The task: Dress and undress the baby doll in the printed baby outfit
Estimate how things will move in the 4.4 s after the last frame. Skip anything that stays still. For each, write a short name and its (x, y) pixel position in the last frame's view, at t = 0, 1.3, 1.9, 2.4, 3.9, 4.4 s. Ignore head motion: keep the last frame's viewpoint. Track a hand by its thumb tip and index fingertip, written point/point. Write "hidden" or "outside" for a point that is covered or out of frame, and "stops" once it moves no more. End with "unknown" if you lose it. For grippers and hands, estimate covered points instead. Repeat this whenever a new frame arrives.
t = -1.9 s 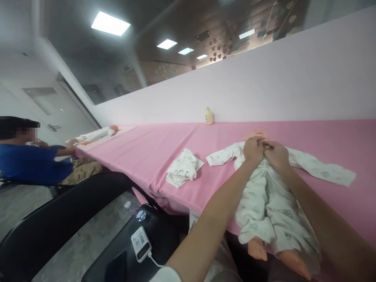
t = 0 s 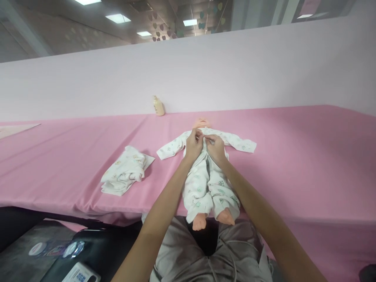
white printed baby shirt: (205, 144) (208, 140) (211, 142) (221, 143) stops
white printed baby pants: (209, 185) (209, 185) (209, 185) (209, 185) (210, 195) (213, 208)
left hand: (202, 136)/(202, 135) (208, 146)/(207, 149) (211, 151)/(211, 142) (157, 142)/(150, 136) (201, 234)/(197, 174) (201, 233)/(201, 195)
right hand: (207, 139)/(202, 138) (210, 147)/(208, 148) (218, 142)/(219, 141) (255, 141)/(259, 137) (223, 234)/(225, 176) (225, 216)/(222, 193)

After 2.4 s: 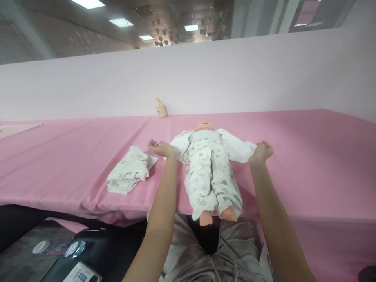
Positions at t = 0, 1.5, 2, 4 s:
white printed baby pants: (211, 177) (215, 193) (218, 205) (226, 245)
left hand: (162, 143)/(154, 137) (206, 230)/(201, 174) (206, 229)/(205, 193) (175, 202)/(169, 203)
right hand: (256, 143)/(259, 139) (227, 230)/(227, 176) (228, 213)/(226, 191) unknown

